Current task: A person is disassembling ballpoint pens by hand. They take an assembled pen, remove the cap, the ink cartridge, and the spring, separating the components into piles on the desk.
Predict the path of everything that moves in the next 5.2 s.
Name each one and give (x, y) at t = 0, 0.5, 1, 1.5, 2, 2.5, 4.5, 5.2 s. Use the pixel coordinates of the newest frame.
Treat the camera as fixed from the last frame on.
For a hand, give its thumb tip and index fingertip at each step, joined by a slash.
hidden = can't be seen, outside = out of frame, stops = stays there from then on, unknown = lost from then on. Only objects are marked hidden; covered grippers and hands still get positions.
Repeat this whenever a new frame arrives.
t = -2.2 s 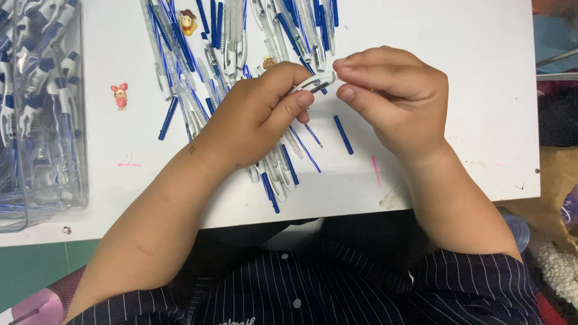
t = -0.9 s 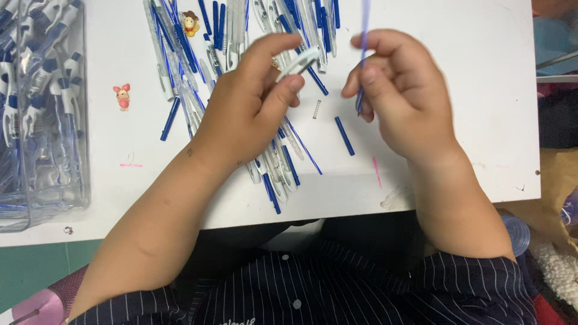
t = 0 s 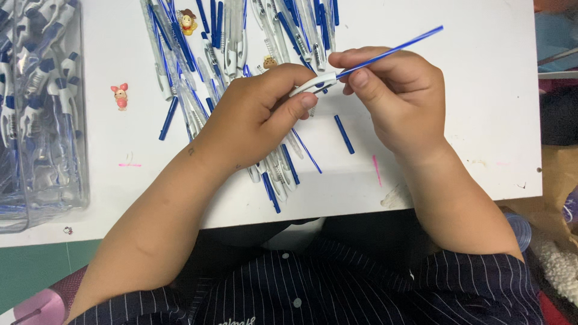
clear pen barrel with white clip: (301, 89) (280, 60) (286, 76) (296, 91) (300, 98) (300, 97) hidden hidden
short dark blue pen plunger: (344, 134) (344, 134) (339, 113) (357, 69) (363, 75) (338, 81) hidden hidden
left hand: (310, 100)/(318, 96) (289, 70)/(290, 62) (297, 84)/(292, 77) (307, 100)/(319, 89) (309, 109)/(324, 96) (311, 109)/(323, 89) outside (264, 40)/(263, 17)
right hand: (354, 71)/(347, 63) (331, 99)/(336, 85) (344, 120)/(344, 116) (367, 69)/(357, 61) (353, 82)/(364, 65) (342, 88)/(325, 59) (341, 55)/(337, 46) (306, 57)/(319, 59)

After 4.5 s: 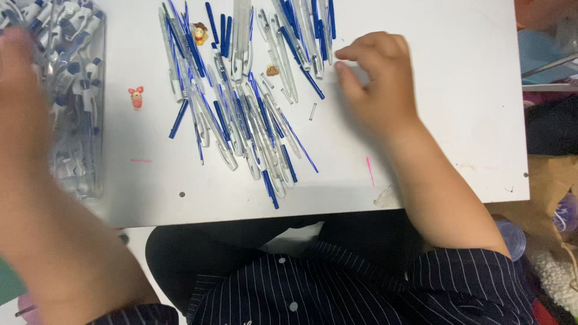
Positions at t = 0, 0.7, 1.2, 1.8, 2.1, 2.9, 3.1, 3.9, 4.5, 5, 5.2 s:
small metal spring: (312, 111) (312, 111) (312, 111) (316, 111) (314, 95) (327, 101) (330, 102) hidden hidden hidden hidden
clear pen barrel with white clip and barcode: (293, 43) (293, 43) (313, 43) (278, 53) (273, 76) (270, 63) (257, 44) (271, 49) (273, 51) (277, 54) (285, 60)
left hand: (14, 29)/(30, 59) (272, 50)/(272, 30) (303, 63)/(293, 16) (277, 62)/(278, 48) (278, 81)/(284, 53) (277, 72)/(274, 40) (260, 54)/(257, 41) (268, 57)/(270, 38) (271, 61)/(274, 42) (274, 63)/(278, 44) (280, 69)/(283, 59)
right hand: (341, 65)/(338, 57) (309, 67)/(321, 69) (333, 58)/(341, 54) (322, 105)/(313, 103) (327, 95)/(318, 89) (317, 104)/(321, 94) (336, 83)/(339, 80) (312, 84)/(314, 68) (317, 74)/(319, 77) (324, 107)/(333, 107) (326, 106)/(331, 105)

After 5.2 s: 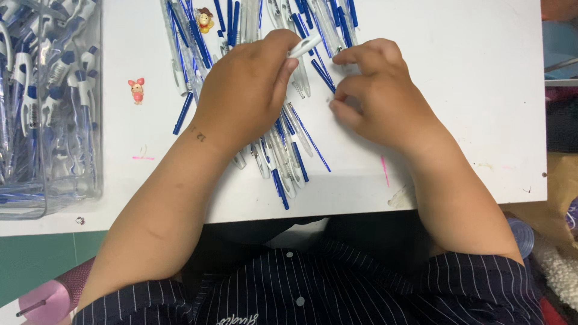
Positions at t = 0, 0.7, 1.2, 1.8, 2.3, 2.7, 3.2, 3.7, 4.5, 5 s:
clear pen barrel with white clip and barcode: (294, 52) (318, 78) (318, 79) (304, 57) (301, 55) (303, 56) (304, 57) (320, 77) (309, 62) (305, 57)
thin blue ink cartridge: (318, 56) (318, 56) (318, 56) (318, 56) (323, 70) (325, 72) (357, 69) (423, 34) hidden hidden
short dark blue pen plunger: (323, 77) (323, 77) (323, 77) (323, 77) (323, 77) (323, 77) (323, 77) (323, 77) (323, 77) (346, 67)
left hand: (289, 62)/(292, 51) (310, 83)/(327, 82) (311, 88)/(324, 80) (302, 68)/(310, 55) (297, 64)/(304, 53) (298, 66)/(304, 55) (294, 68)/(302, 56) (312, 83)/(322, 85) (305, 72)/(314, 63) (296, 67)/(304, 54)
right hand: (336, 102)/(341, 101) (362, 64)/(352, 64) (354, 67)/(343, 53) (354, 62)/(345, 48) (346, 82)/(333, 85) (335, 92)/(339, 89) (365, 66)/(362, 63) (408, 44)/(412, 35) (344, 74)/(339, 61) (349, 74)/(345, 72)

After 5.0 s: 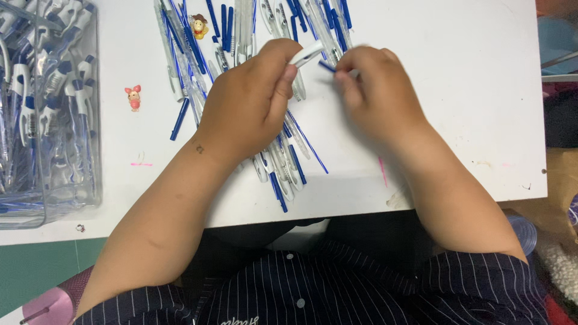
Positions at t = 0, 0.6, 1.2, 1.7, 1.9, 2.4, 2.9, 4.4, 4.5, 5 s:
clear pen barrel with white clip and barcode: (297, 60) (307, 76) (312, 85) (314, 91) (314, 89) (315, 98) (314, 99) (307, 89) (300, 77) (275, 43)
short dark blue pen plunger: (336, 70) (380, 52) (363, 64) (358, 71) (355, 64) (343, 74) (352, 69) (341, 64) (334, 47) (293, 12)
left hand: (288, 71)/(296, 58) (299, 85)/(308, 82) (305, 92)/(315, 94) (308, 98)/(318, 101) (311, 97)/(324, 94) (308, 114)/(336, 96) (308, 114)/(332, 94) (297, 103)/(319, 80) (303, 91)/(314, 66) (274, 56)/(276, 38)
right hand: (343, 76)/(339, 74) (377, 58)/(379, 51) (353, 72)/(353, 62) (354, 79)/(340, 75) (342, 80)/(329, 76) (350, 65)/(333, 60) (354, 63)/(352, 66) (347, 83)/(333, 56) (352, 72)/(341, 44) (368, 48)/(361, 29)

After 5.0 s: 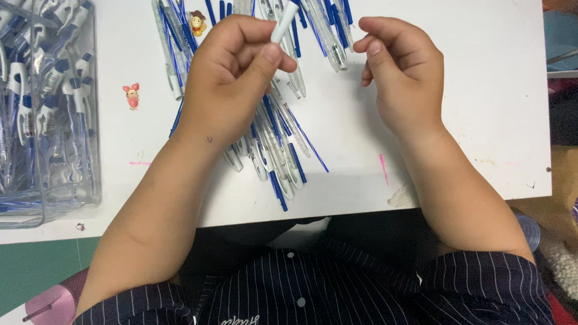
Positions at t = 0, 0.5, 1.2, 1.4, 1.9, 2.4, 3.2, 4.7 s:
clear pen barrel with white clip and barcode: (276, 38) (309, 86) (318, 97) (318, 97) (317, 98) (318, 99) (310, 93) hidden
short dark blue pen plunger: (294, 3) (354, 50) (355, 64) (355, 65) (356, 66) (356, 67) (339, 67) hidden
left hand: (275, 51)/(277, 33) (298, 94)/(321, 79) (313, 107)/(338, 91) (312, 108)/(336, 89) (310, 107)/(338, 89) (312, 111)/(339, 92) (301, 106)/(328, 84) outside/(12, 76)
right hand: (371, 42)/(365, 23) (375, 46)/(362, 38) (364, 59)/(355, 59) (363, 60)/(359, 63) (364, 61)/(357, 63) (362, 64)/(355, 62) (351, 74)/(335, 60) (353, 57)/(347, 44)

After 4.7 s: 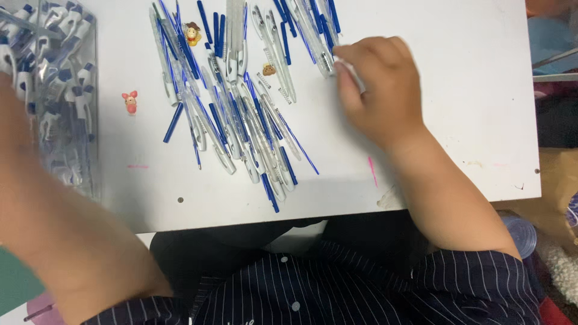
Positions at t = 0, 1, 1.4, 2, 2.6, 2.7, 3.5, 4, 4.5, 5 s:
clear pen barrel with white clip: (274, 52) (291, 57) (247, 52) (239, 37) (254, 61) (257, 61) (268, 73) (272, 79) (227, 30) (235, 37)
thin blue ink cartridge: (298, 144) (298, 144) (298, 144) (315, 129) (323, 89) (333, 76) (327, 68) (325, 66) hidden hidden
left hand: (5, 73)/(19, 85) (247, 55)/(249, 46) (266, 59)/(268, 43) (251, 49)/(237, 71) (266, 68)/(257, 76) (267, 70)/(262, 68) (272, 80)/(275, 71) (283, 83)/(291, 70) (233, 39)/(225, 54) (242, 43)/(243, 43)
right hand: (342, 64)/(336, 52) (316, 91)/(324, 93) (296, 104)/(298, 100) (318, 133)/(316, 121) (334, 94)/(330, 96) (343, 82)/(340, 82) (356, 70)/(345, 71) (345, 83)/(337, 35) (392, 136)/(414, 128) (390, 127)/(390, 130)

